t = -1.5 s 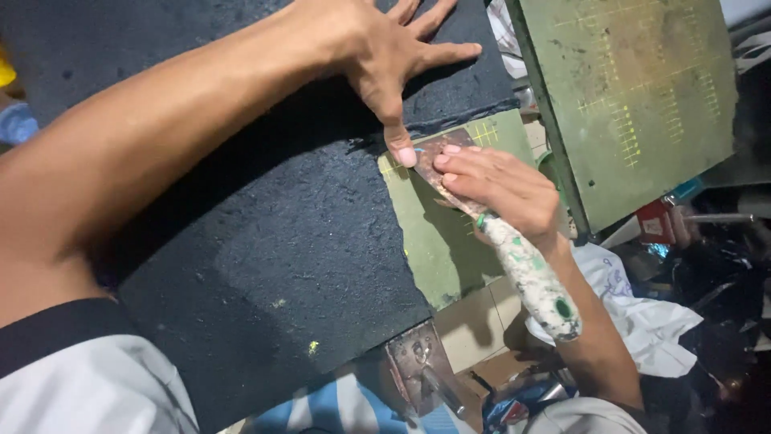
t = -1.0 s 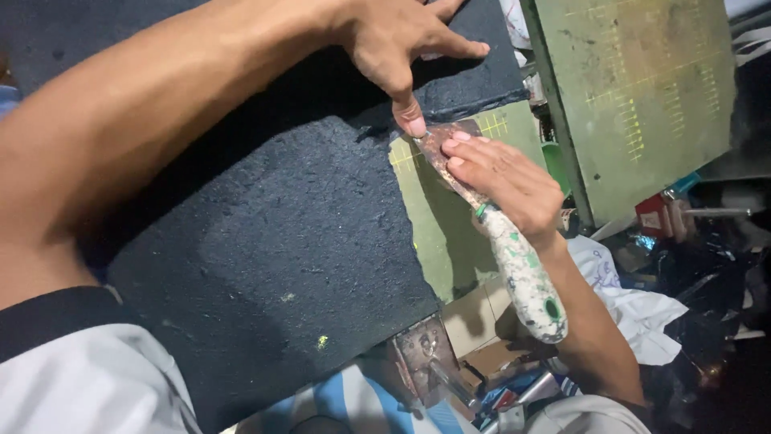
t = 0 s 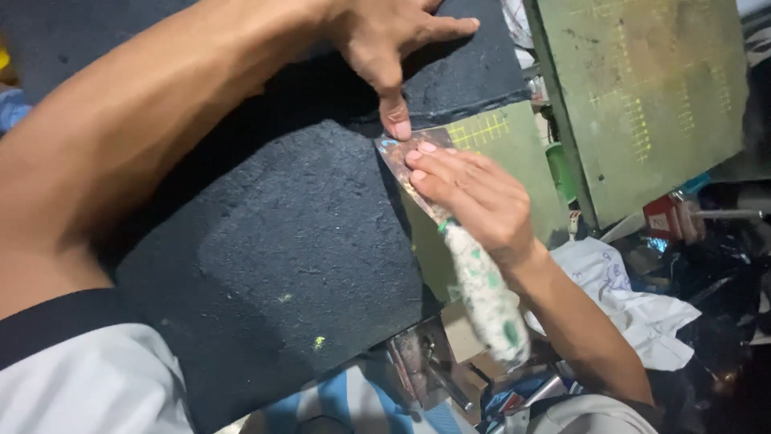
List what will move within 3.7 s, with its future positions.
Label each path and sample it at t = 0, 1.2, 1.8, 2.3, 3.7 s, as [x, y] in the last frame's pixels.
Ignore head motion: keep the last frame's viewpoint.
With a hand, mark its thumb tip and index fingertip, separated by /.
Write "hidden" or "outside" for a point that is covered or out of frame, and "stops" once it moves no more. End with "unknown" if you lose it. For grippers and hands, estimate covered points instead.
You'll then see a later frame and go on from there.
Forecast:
metal scraper with white and green handle: [457, 239] [487, 232] [454, 231] [500, 219] [540, 214]
left hand: [399, 138]/[473, 17] [411, 142]/[470, 11] [394, 125]/[465, 12] [434, 137]/[474, 10] [483, 119]/[472, 6]
right hand: [422, 186]/[414, 178] [454, 229]/[431, 177] [422, 186]/[415, 174] [456, 176]/[449, 162] [490, 187]/[490, 160]

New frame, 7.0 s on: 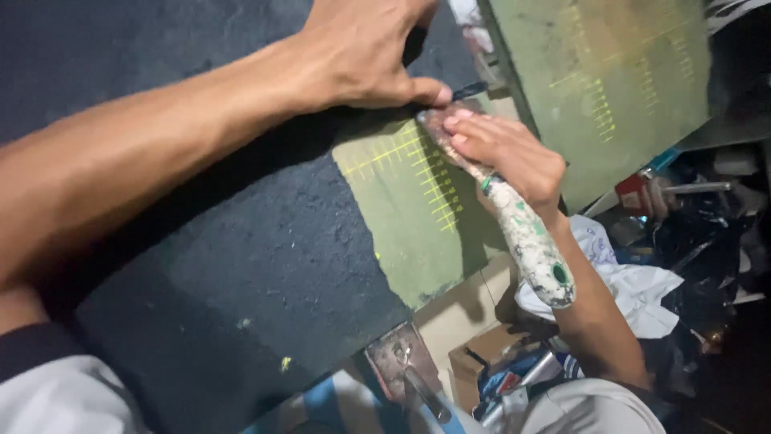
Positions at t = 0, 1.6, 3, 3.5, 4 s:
metal scraper with white and green handle: [499, 197] [535, 174] [543, 166] [542, 174] [549, 172]
right hand: [468, 170]/[453, 142] [489, 138]/[489, 125] [519, 153]/[498, 126] [512, 145]/[493, 132] [500, 135]/[498, 128]

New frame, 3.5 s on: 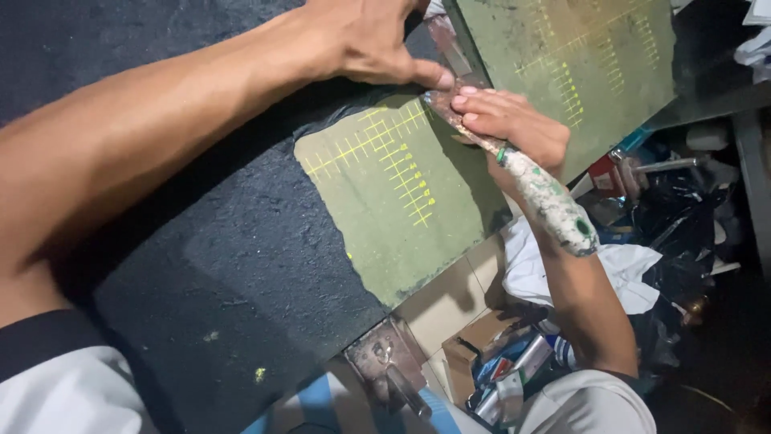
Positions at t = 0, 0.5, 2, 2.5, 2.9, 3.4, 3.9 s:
right hand: [481, 133]/[462, 121] [469, 124]/[467, 116] [479, 137]/[459, 120] [487, 136]/[468, 111] [477, 126]/[469, 115] stops

